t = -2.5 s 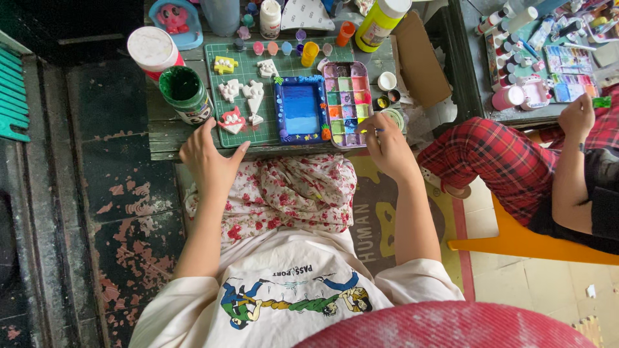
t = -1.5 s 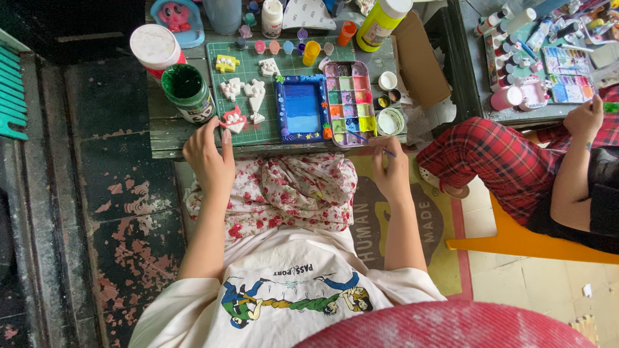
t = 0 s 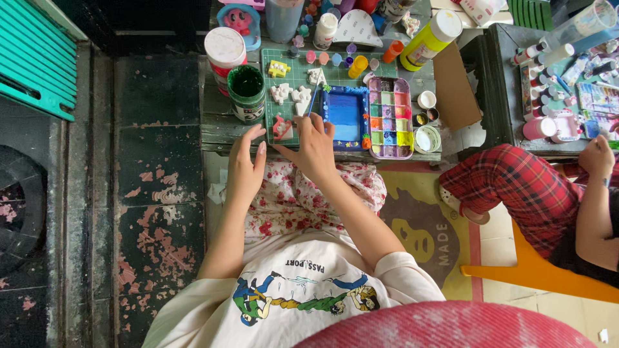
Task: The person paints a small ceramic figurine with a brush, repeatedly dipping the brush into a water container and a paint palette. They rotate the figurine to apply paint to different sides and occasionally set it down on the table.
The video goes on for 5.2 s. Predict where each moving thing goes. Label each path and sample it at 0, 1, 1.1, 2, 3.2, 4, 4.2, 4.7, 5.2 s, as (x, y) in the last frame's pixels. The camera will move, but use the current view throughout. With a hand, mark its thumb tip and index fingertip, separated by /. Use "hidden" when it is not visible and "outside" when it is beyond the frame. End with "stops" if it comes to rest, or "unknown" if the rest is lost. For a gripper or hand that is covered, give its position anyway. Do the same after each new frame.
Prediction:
red and white ceramic figurine: (281, 128) (313, 139) (318, 141) (317, 145) (320, 150) stops
blue paintbrush: (312, 101) (373, 123) (378, 129) (410, 181) (383, 194) stops
left hand: (263, 144)/(258, 124) (308, 151)/(310, 137) (312, 152)/(313, 138) (312, 154)/(308, 141) (315, 162)/(309, 150) stops
right hand: (276, 147)/(294, 118) (304, 159)/(362, 135) (306, 159)/(362, 138) (419, 201)/(421, 188) (394, 200)/(395, 199) (387, 199)/(390, 201) stops

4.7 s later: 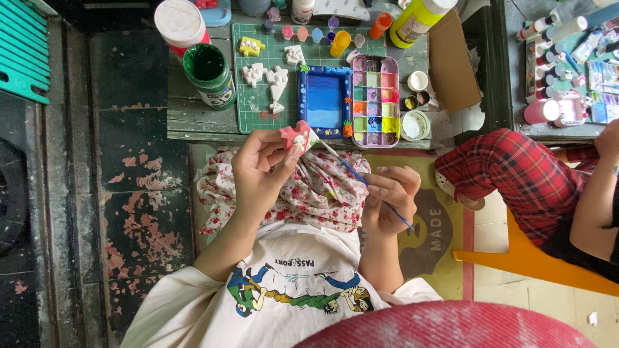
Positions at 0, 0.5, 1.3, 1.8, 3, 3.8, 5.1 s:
red and white ceramic figurine: (299, 137) (298, 138) (298, 136) (299, 135) (289, 127) (263, 118) (254, 117)
blue paintbrush: (365, 182) (364, 182) (367, 183) (366, 181) (346, 172) (412, 138) (392, 83)
left hand: (296, 151)/(290, 137) (294, 149)/(289, 137) (295, 149)/(288, 135) (294, 146)/(290, 132) (285, 134)/(285, 118) (260, 121)/(254, 108) (250, 127)/(233, 106)
right hand: (370, 188)/(375, 189) (370, 189)/(374, 189) (375, 189)/(380, 189) (375, 188)/(378, 189) (356, 177)/(359, 180) (418, 149)/(419, 144) (393, 98)/(396, 104)

